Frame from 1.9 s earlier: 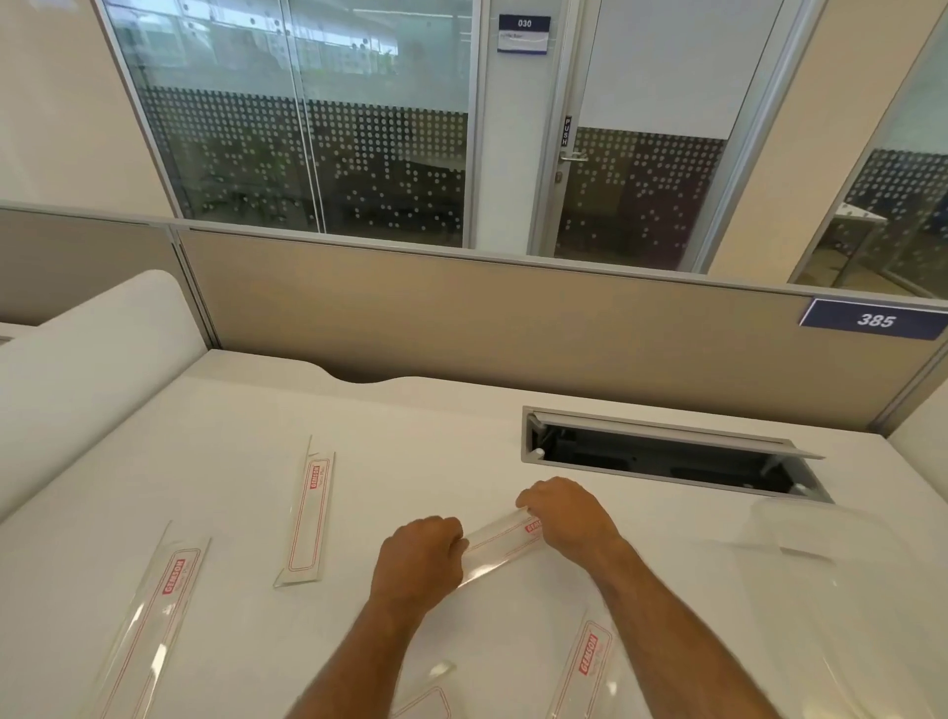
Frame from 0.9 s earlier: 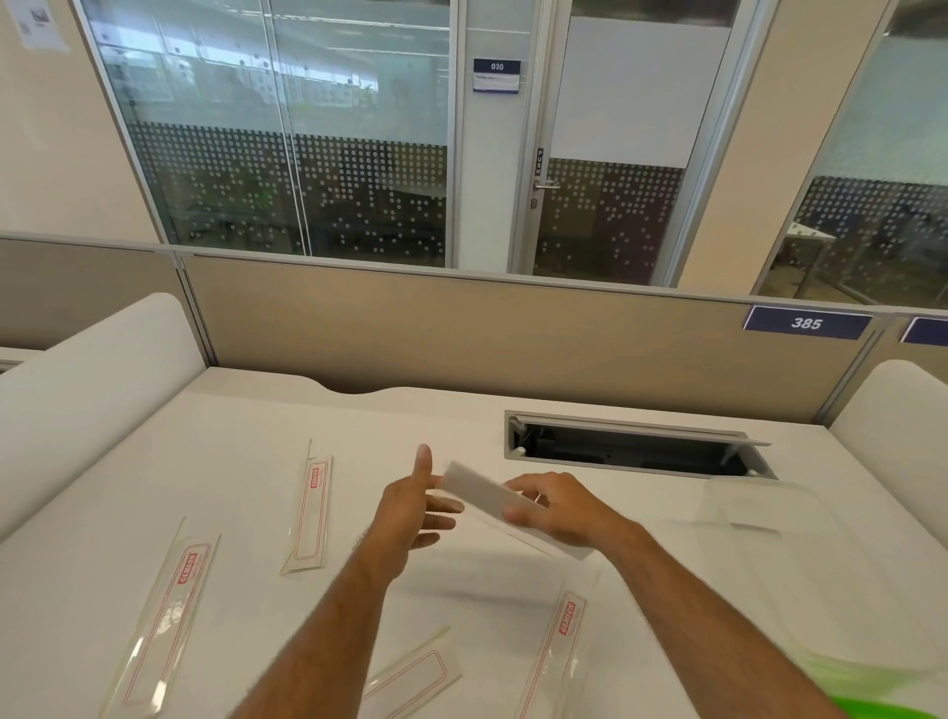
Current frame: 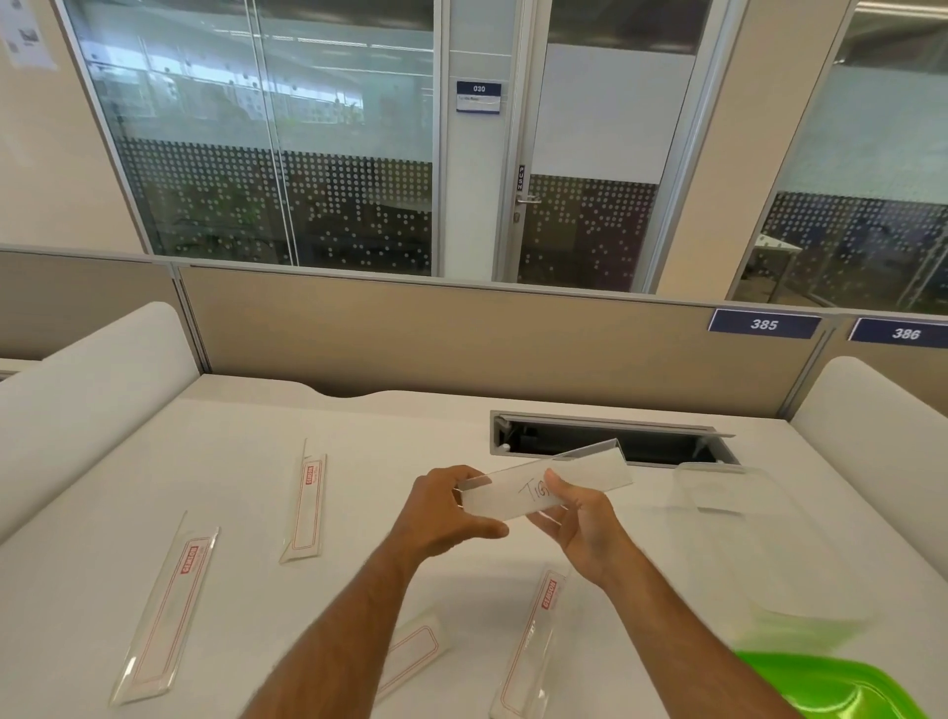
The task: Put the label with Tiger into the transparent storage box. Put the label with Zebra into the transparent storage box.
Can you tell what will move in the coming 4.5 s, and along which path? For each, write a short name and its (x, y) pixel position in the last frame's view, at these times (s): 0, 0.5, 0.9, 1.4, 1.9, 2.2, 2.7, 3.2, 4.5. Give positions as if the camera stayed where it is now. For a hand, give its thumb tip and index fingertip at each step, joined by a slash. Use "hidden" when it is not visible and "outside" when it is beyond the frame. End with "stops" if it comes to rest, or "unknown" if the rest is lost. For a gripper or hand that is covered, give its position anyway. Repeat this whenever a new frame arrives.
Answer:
clear label holder reading Tiger: (542, 482) (545, 509) (563, 494) (739, 467) (759, 536) (753, 542) (751, 548) hidden (768, 563)
clear label holder reading Zebra: (533, 643) (533, 643) (533, 643) (533, 643) (533, 643) (533, 643) (533, 643) (533, 643) (546, 566)
left hand: (508, 527)/(486, 481) (506, 542)/(491, 491) (515, 517)/(490, 455) (528, 535)/(498, 493) (527, 542)/(500, 502) (528, 540)/(501, 501) (528, 542)/(501, 501) (537, 533)/(511, 507) (521, 601)/(530, 595)
right hand: (540, 480)/(542, 472) (558, 535)/(564, 456) (579, 525)/(591, 477) (714, 496)/(773, 489) (733, 563)/(788, 558) (730, 571)/(780, 563) (733, 574)/(782, 565) (645, 504)/(642, 484) (571, 602)/(563, 551)

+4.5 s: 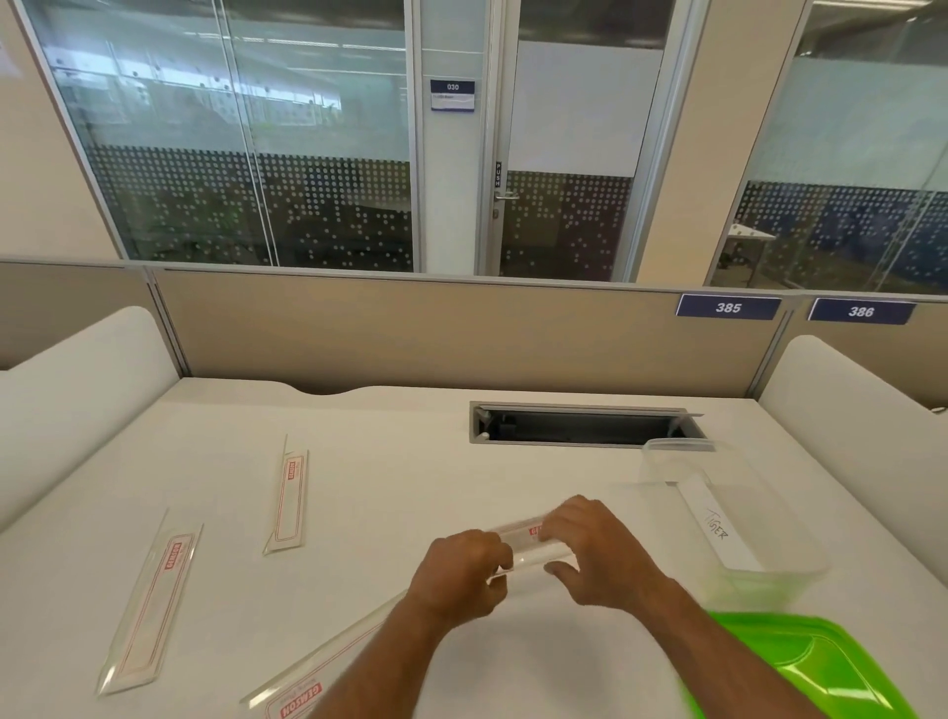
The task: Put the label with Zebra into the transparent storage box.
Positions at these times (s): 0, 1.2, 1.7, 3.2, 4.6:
clear label holder reading Zebra: (521, 544) (511, 514) (510, 512) (678, 439) (689, 523)
left hand: (495, 576)/(503, 569) (475, 498)/(473, 519) (478, 527)/(469, 504) (538, 564)/(497, 512) (544, 585)/(505, 545)
right hand: (542, 573)/(535, 527) (555, 543)/(560, 510) (554, 544)/(551, 487) (655, 455)/(698, 439) (675, 537)/(697, 532)

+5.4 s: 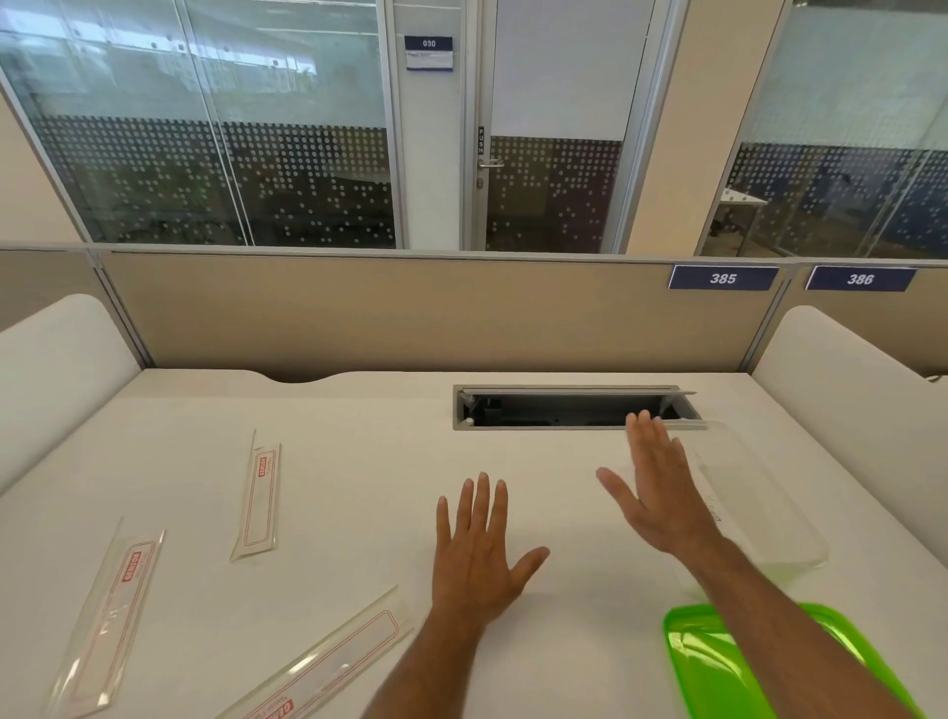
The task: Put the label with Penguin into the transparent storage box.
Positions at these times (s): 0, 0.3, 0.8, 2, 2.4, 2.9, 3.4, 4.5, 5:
clear label holder reading Penguin: (321, 664) (321, 664) (321, 664) (339, 659) (362, 654) (391, 613) (449, 539) (469, 545) (471, 558)
left hand: (543, 546)/(499, 478) (506, 548)/(457, 477) (397, 561)/(355, 497) (365, 616)/(363, 631) (376, 568)/(372, 620) (336, 511)/(362, 557) (390, 505)/(380, 502) (422, 592)/(422, 531) (424, 598)/(427, 538)
right hand: (603, 471)/(630, 422) (552, 514)/(576, 453) (426, 566)/(443, 494) (383, 676)/(376, 585) (419, 653)/(418, 601) (441, 625)/(445, 607) (438, 582)/(436, 559) (530, 520)/(543, 495) (497, 562)/(504, 509)

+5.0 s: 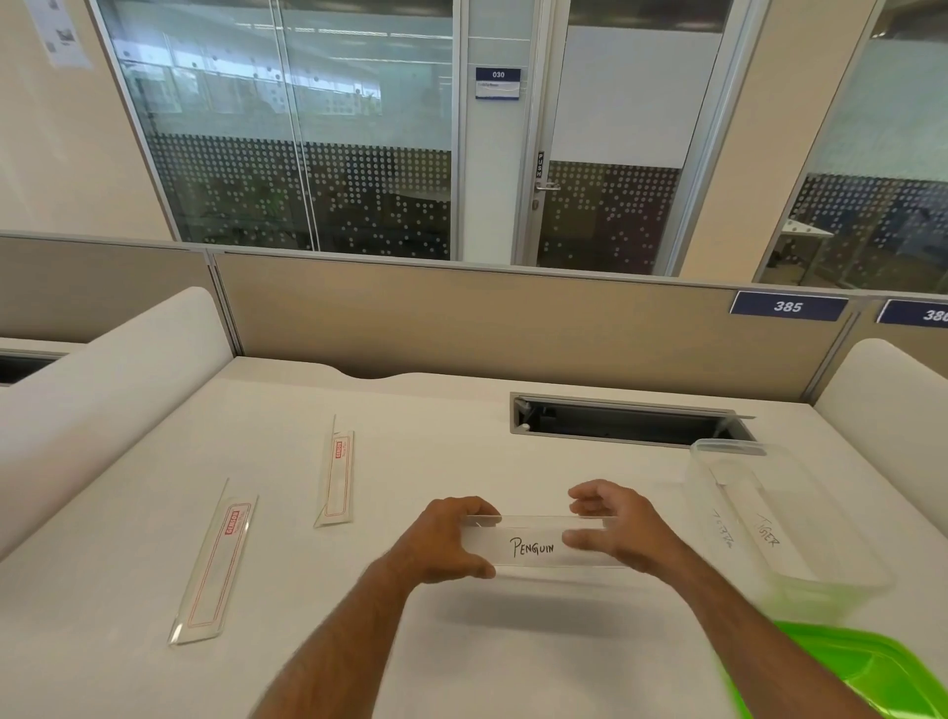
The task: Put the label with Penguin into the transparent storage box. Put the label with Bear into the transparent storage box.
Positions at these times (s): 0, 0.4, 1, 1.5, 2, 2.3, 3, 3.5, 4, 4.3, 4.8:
clear label holder reading Penguin: (539, 543) (551, 555) (681, 466) (773, 495) (740, 517) (733, 519) (725, 521) stops
left hand: (493, 575)/(496, 523) (508, 578)/(513, 525) (537, 549)/(502, 493) (542, 554)/(503, 504) (543, 550)/(504, 500) (543, 549)/(505, 497) (543, 552)/(503, 500) (507, 542)/(467, 484) (407, 532)/(364, 478) (319, 516)/(276, 474) (223, 543)/(191, 523)
right hand: (563, 549)/(568, 504) (556, 591)/(546, 533) (669, 477)/(700, 450) (751, 498)/(798, 497) (716, 525)/(762, 522) (712, 533)/(756, 528) (723, 488)/(757, 486) (588, 492)/(614, 446) (454, 523)/(478, 468) (369, 534)/(393, 475) (263, 527)/(259, 477)

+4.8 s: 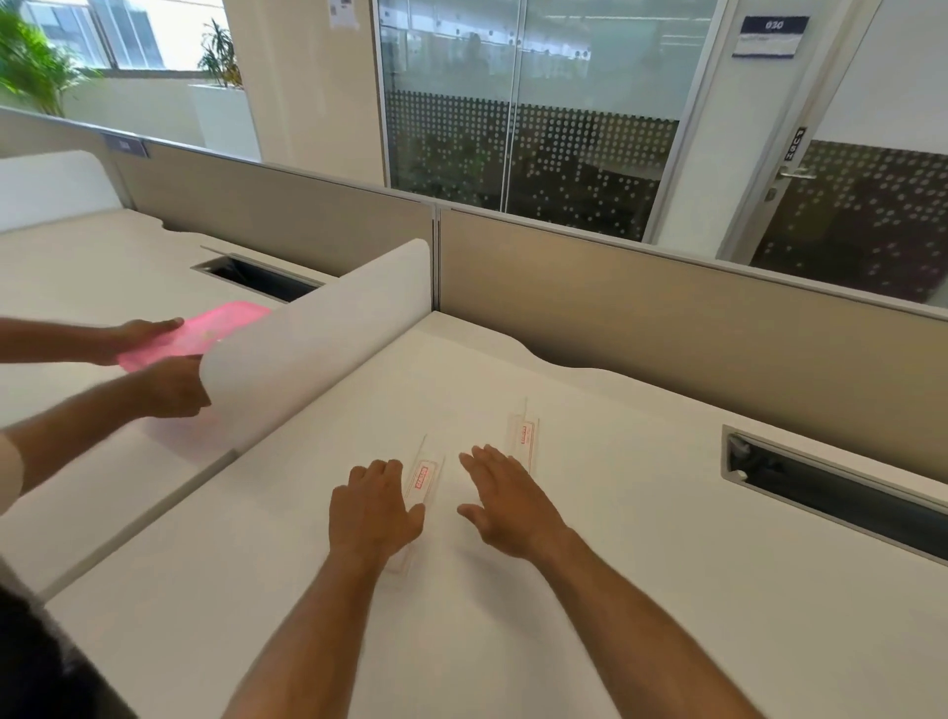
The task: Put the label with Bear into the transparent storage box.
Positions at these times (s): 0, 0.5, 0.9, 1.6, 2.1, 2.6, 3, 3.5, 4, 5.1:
clear label holder reading Bear: (413, 504) (413, 504) (420, 507) (480, 532) (619, 510) (718, 549) (720, 568) (759, 608) (824, 664) outside
left hand: (419, 501)/(395, 470) (410, 491)/(386, 495) (406, 486)/(393, 491) (491, 486)/(480, 503) (573, 477)/(572, 504) (676, 584)/(651, 538) (656, 577)/(645, 538) (683, 600)/(673, 562) (754, 633)/(743, 586) (745, 642)/(692, 556)
right hand: (458, 501)/(461, 448) (434, 485)/(401, 461) (447, 479)/(423, 469) (514, 545)/(500, 488) (606, 539)/(606, 512) (672, 553)/(653, 553) (790, 568)/(792, 555) (788, 624)/(810, 552) (818, 702)/(802, 622) outside

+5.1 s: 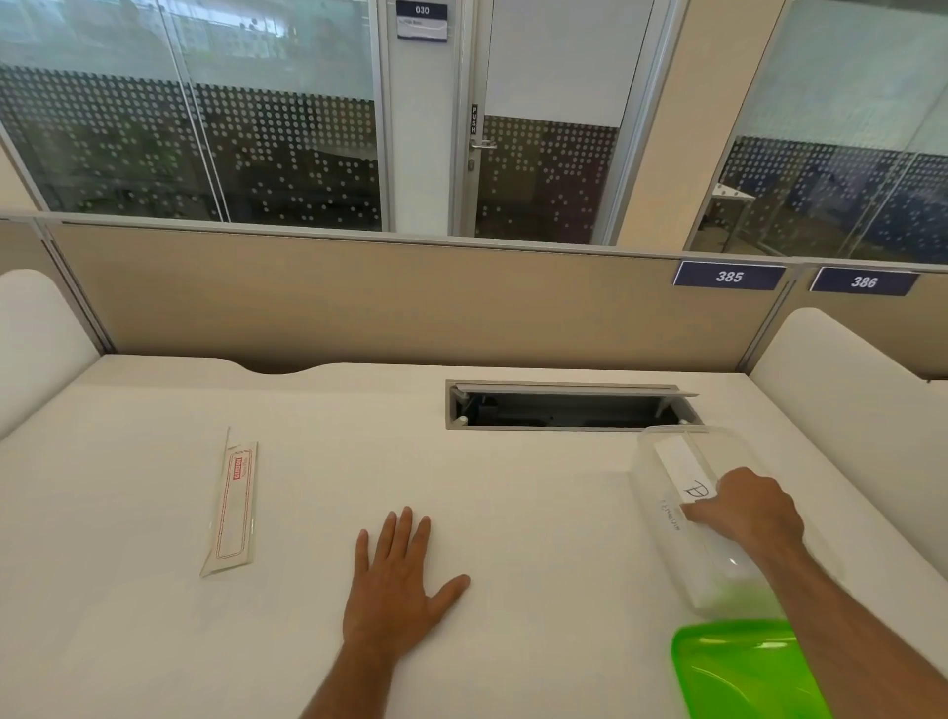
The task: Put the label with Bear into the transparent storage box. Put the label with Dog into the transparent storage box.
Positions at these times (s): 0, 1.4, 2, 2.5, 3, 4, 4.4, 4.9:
clear label holder reading Bear: (701, 497) hidden (676, 520) stops
clear label holder with red print (Dog): (233, 506) (233, 506) (233, 506) (233, 506) (227, 497) (304, 493) (337, 506) (363, 523)
left hand: (461, 574)/(421, 516) (454, 568)/(414, 506) (282, 500)/(245, 457) (180, 482)/(225, 445) (202, 477)/(229, 461) (240, 539)/(251, 537) (302, 532)/(284, 507) (291, 482)/(301, 506)
right hand: (677, 513)/(725, 504) (614, 449)/(641, 424) (366, 494)/(391, 445) (199, 526)/(250, 493) (234, 533)/(239, 536) (332, 528)/(344, 448) (369, 531)/(379, 482) (428, 544)/(424, 507)

